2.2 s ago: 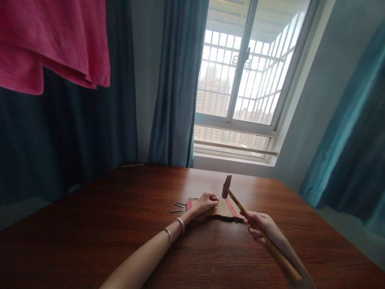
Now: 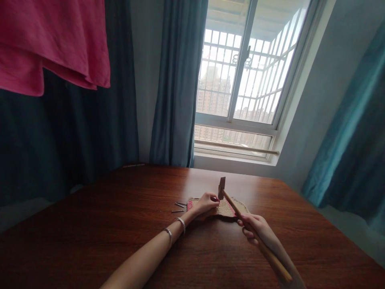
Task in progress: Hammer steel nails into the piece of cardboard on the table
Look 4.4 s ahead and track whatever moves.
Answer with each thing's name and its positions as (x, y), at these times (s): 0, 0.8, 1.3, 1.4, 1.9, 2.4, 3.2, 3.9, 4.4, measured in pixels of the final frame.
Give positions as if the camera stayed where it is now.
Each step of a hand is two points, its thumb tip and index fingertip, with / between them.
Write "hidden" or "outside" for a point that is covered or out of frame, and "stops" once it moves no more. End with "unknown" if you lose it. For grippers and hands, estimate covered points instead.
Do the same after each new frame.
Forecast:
hammer with wooden handle: (245, 222) (256, 222) (256, 225) (256, 225) (256, 226) (257, 228) stops
steel nail: (177, 211) (177, 211) (177, 211) (177, 211) (177, 211) (177, 211) (178, 212) (179, 212) (200, 212)
left hand: (219, 203)/(220, 203) (218, 204)/(220, 202) (219, 203)/(221, 202) (220, 203)/(221, 201) (222, 202)/(220, 194) (193, 191)/(192, 193) (182, 206)/(179, 208) (178, 213)/(176, 215) unknown
right hand: (242, 213)/(242, 222) (254, 223)/(250, 221) (254, 224)/(251, 220) (254, 225)/(252, 220) (254, 225)/(254, 220) (255, 222)/(255, 219) (256, 223)/(254, 221) (256, 223)/(256, 219) (207, 215)/(204, 218)

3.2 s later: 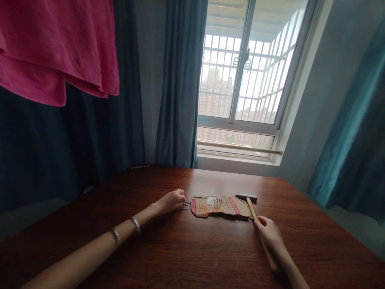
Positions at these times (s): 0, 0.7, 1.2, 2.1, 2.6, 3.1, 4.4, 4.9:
steel nail: (182, 210) (183, 209) (202, 209) (227, 191) (225, 197) (224, 199) stops
right hand: (257, 220)/(256, 218) (258, 220)/(258, 217) (209, 211)/(207, 214) (226, 194)/(224, 194) (225, 198)/(224, 198) (226, 200)/(223, 200) (257, 223)/(260, 220) (260, 225)/(261, 233)

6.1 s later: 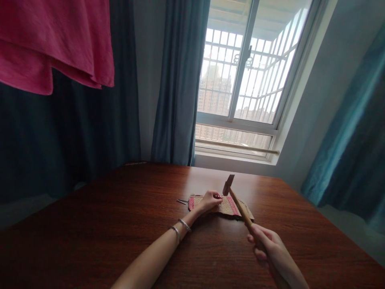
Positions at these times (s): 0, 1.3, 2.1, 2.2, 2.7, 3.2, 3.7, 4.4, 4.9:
right hand: (251, 227)/(249, 237) (249, 227)/(247, 240) (251, 225)/(249, 235) (251, 225)/(249, 236) (250, 225)/(247, 235) (248, 223)/(247, 236) (247, 223)/(245, 235) (250, 222)/(248, 233) (243, 222)/(241, 233)

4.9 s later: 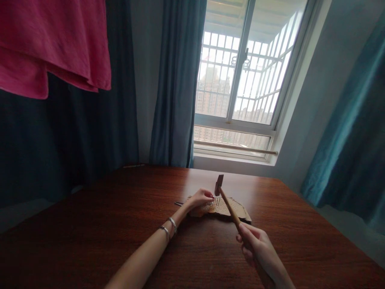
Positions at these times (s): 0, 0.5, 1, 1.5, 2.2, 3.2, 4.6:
hammer with wooden handle: (238, 223) (234, 222) (233, 223) (256, 225) (261, 230) stops
steel nail: (178, 205) (178, 205) (178, 205) (178, 205) (178, 205) (176, 207) (200, 214)
left hand: (214, 200)/(214, 201) (214, 201)/(212, 202) (214, 201)/(212, 203) (213, 196)/(214, 195) (181, 200)/(181, 201) (176, 206)/(176, 208) unknown
right hand: (240, 224)/(238, 235) (235, 222)/(234, 235) (235, 224)/(234, 236) (257, 237)/(254, 228) (265, 241)/(261, 230) (264, 241)/(264, 236) (207, 216)/(203, 215)

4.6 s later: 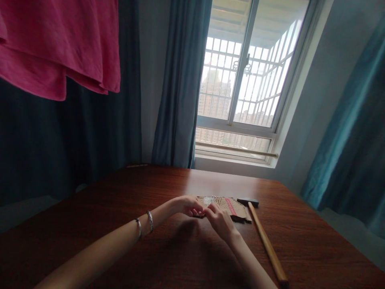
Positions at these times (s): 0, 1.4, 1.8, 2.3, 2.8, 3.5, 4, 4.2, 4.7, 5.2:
hammer with wooden handle: (261, 231) (261, 231) (261, 231) (261, 231) (261, 231) (261, 229) (255, 220) (249, 220) stops
steel nail: (203, 211) (221, 200) stops
right hand: (209, 214)/(206, 213) (222, 202)/(220, 202) (223, 202)/(221, 204) (223, 201)/(221, 203) (224, 203)/(221, 204) (260, 230)/(262, 235) (252, 212)/(250, 219) (246, 215)/(247, 224) stops

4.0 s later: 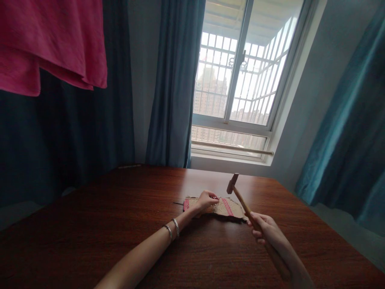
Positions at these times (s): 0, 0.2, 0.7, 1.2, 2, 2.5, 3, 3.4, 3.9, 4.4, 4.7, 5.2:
hammer with wooden handle: (253, 221) (246, 222) (244, 222) (244, 223) (240, 222) (256, 222) (257, 227) (257, 226) (258, 228) stops
steel nail: (178, 203) (178, 203) (178, 203) (178, 203) (178, 203) (178, 203) (178, 203) (178, 203) (177, 205) (206, 196) (213, 199) (221, 197)
left hand: (218, 201)/(218, 201) (218, 202)/(219, 201) (218, 203)/(218, 202) (218, 203)/(218, 202) (219, 203)/(218, 202) (218, 203)/(218, 201) (210, 186)/(212, 185) (184, 196)/(184, 196) (176, 205)/(174, 208) (205, 198)/(205, 200) (213, 201)/(213, 203) (208, 183)/(211, 187)
right hand: (249, 213)/(247, 220) (243, 216)/(244, 225) (241, 215)/(242, 224) (241, 216)/(242, 226) (239, 216)/(240, 227) (252, 222)/(250, 220) (255, 226)/(252, 225) (257, 229)/(255, 227) (258, 231)/(259, 226) (222, 205)/(218, 204) (215, 200)/(211, 200) (223, 195)/(221, 197)

